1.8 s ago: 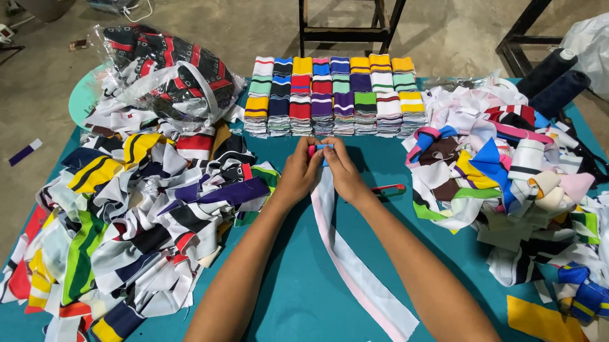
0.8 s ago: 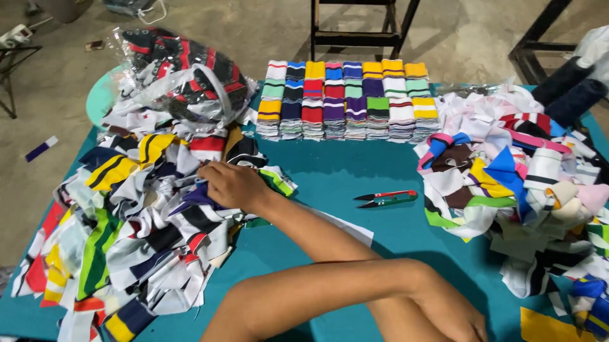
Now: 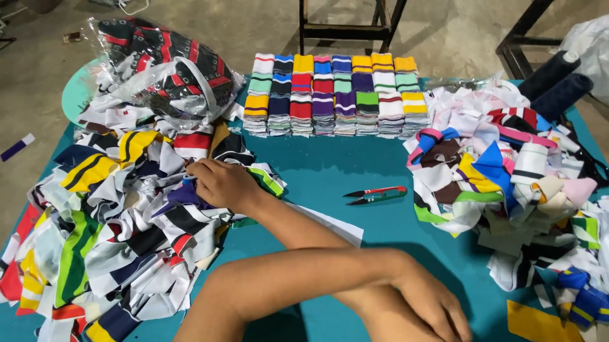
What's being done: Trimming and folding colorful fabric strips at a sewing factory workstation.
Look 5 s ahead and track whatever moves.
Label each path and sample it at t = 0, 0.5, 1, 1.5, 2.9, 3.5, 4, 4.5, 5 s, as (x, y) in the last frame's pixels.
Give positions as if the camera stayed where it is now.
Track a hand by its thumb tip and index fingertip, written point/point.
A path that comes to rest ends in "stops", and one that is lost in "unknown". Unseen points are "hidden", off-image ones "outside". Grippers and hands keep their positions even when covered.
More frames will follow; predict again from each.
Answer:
blue and pink fabric strip with white backing: (309, 215) (270, 206) (327, 177) (327, 192) (324, 196) stops
left hand: (465, 334)/(435, 331) (395, 253)/(374, 249) (325, 159)/(332, 167) (329, 150)/(329, 151) (313, 145)/(317, 148) (319, 150)/(319, 151) (316, 158)/(320, 148) (315, 152)/(320, 144) (311, 144)/(313, 149)
right hand: (198, 179)/(189, 172) (232, 151)/(226, 139) (340, 134)/(339, 126) (333, 143)/(326, 138) (327, 144)/(320, 146) (324, 144)/(316, 146) (331, 153)/(323, 145) (324, 146)/(319, 139) (322, 147)/(316, 146)

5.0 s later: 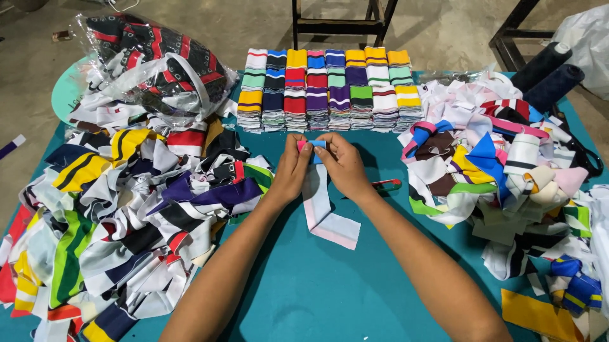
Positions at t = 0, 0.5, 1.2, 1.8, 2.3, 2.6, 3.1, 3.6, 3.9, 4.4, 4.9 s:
blue and pink fabric strip with white backing: (317, 193) (306, 192) (302, 194) (309, 190) (311, 186) (311, 188) (311, 182) (313, 184) (311, 179) (312, 179) (317, 173)
left hand: (306, 142)/(308, 147) (291, 138)/(294, 139) (278, 132)/(282, 134) (307, 143)/(304, 141) (311, 158)/(314, 148) (305, 147)/(313, 145) (312, 152)/(314, 138) (317, 155)/(321, 149) (306, 143)/(312, 143) (308, 145)/(312, 146) (309, 154)/(316, 144)
right hand: (317, 145)/(311, 144) (301, 171)/(300, 164) (309, 255)/(327, 262) (310, 153)/(306, 149) (323, 149)/(316, 143) (330, 153)/(315, 144) (319, 155)/(317, 147) (314, 151)/(317, 139) (318, 151)/(317, 155) (316, 157)/(310, 156) (325, 154)/(319, 145)

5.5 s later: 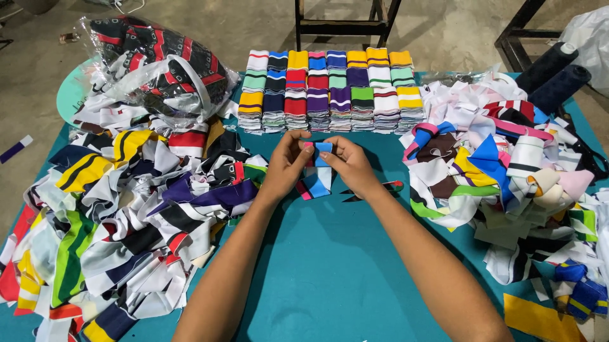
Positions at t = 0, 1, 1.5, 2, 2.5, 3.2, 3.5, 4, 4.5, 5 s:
blue and pink fabric strip with white backing: (319, 169) (334, 146) (323, 142) (321, 155) (320, 149) (322, 155) (320, 151) (320, 149) (323, 157) (323, 150)
left hand: (310, 148)/(311, 136) (326, 163)/(327, 142) (323, 138)/(326, 129) (311, 144)/(317, 135) (314, 143)/(310, 123) (303, 149)/(313, 141) (312, 148)/(314, 137) (315, 159)/(318, 147) (317, 156)/(319, 142) (316, 153)/(318, 147)
right hand: (321, 151)/(317, 148) (338, 129)/(337, 123) (326, 138)/(323, 124) (338, 143)/(328, 137) (328, 145)/(324, 143) (340, 147)/(326, 142) (330, 152)/(325, 140) (328, 151)/(320, 144) (326, 154)/(322, 141) (322, 155)/(320, 146)

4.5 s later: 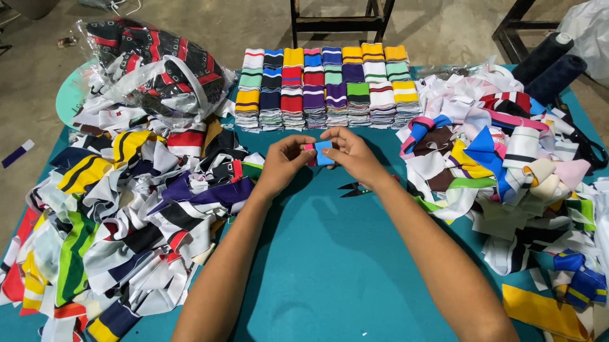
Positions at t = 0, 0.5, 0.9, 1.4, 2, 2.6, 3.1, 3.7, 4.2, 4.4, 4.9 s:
blue and pink fabric strip with white backing: (321, 154) (320, 147) (321, 150) (263, 93) (253, 96) (251, 98) stops
green and lime fabric strip with white backing: (251, 170) (251, 170) (251, 170) (251, 170) (251, 170) (251, 170) (251, 170) (265, 188) (267, 169) (275, 170) (307, 138)
left hand: (315, 153)/(316, 140) (314, 151)/(315, 144) (317, 154)/(318, 149) (265, 92)/(263, 92) (247, 95)/(240, 93) (254, 104)/(257, 95) (232, 105)/(228, 98) (251, 190)/(254, 178) (261, 162)/(271, 153) (235, 169)/(251, 164) (286, 173)/(292, 174)
right hand: (323, 151)/(319, 138) (319, 152)/(317, 143) (322, 155)/(319, 151) (324, 149)/(322, 144) (325, 152)/(323, 146) (325, 153)/(322, 146) (325, 153)/(322, 148) (301, 180)/(299, 167) (294, 175)/(293, 177) (324, 156)/(329, 160) (418, 110)/(419, 107)

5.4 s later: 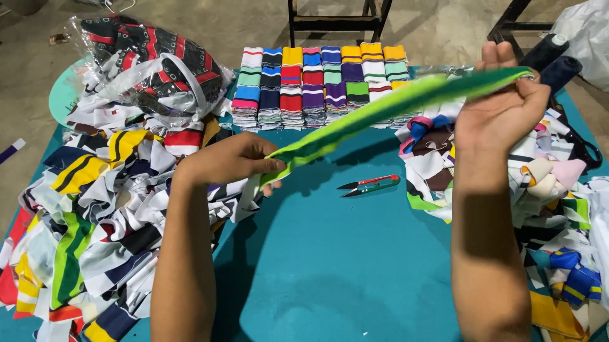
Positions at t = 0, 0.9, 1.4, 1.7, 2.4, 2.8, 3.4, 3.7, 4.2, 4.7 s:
green and lime fabric strip with white backing: (366, 116) (339, 152) (373, 124) (387, 129) (339, 182) (325, 186) stops
left hand: (285, 168)/(282, 186) (293, 135)/(283, 158) (336, 186)/(350, 175) (313, 209)/(320, 201) (326, 140)/(323, 127) (316, 146)/(317, 145) (318, 149)/(321, 147) (321, 150)/(324, 144) (319, 141)/(324, 147) (318, 144)/(322, 145)
right hand: (524, 80)/(512, 56) (359, 145)/(338, 151) (445, 67)/(422, 56) (500, 50)/(488, 38) (342, 130)/(319, 121) (340, 126)/(325, 123) (332, 140)/(319, 143) (330, 139)/(321, 141) (335, 134)/(324, 140) (336, 132)/(323, 132)

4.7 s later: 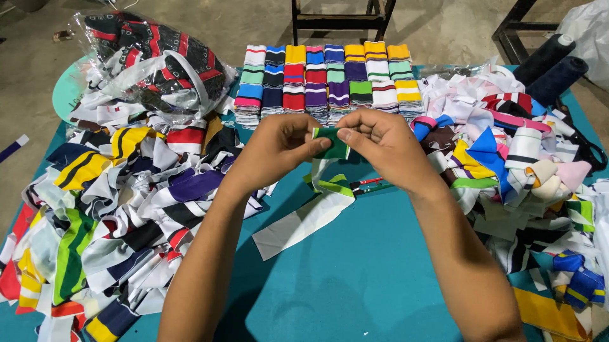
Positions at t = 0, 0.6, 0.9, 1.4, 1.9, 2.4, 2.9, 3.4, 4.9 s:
green and lime fabric strip with white backing: (329, 186) (335, 184) (339, 183) (338, 186) (346, 180) (321, 198) (322, 196) (319, 203) (318, 190)
left hand: (324, 142)/(328, 143) (326, 140)/(328, 132) (322, 140)/(332, 132) (330, 141)/(336, 130) (349, 143)/(349, 118) (334, 135)/(340, 132) (332, 130)/(330, 125) (322, 133)/(339, 129) (330, 137)/(336, 125)
right hand: (343, 130)/(329, 130) (337, 132)/(327, 123) (345, 133)/(336, 124) (367, 128)/(345, 125) (351, 117)/(343, 109) (349, 120)/(347, 115) (339, 125)/(331, 114) (346, 132)/(340, 127) (334, 133)/(326, 114)

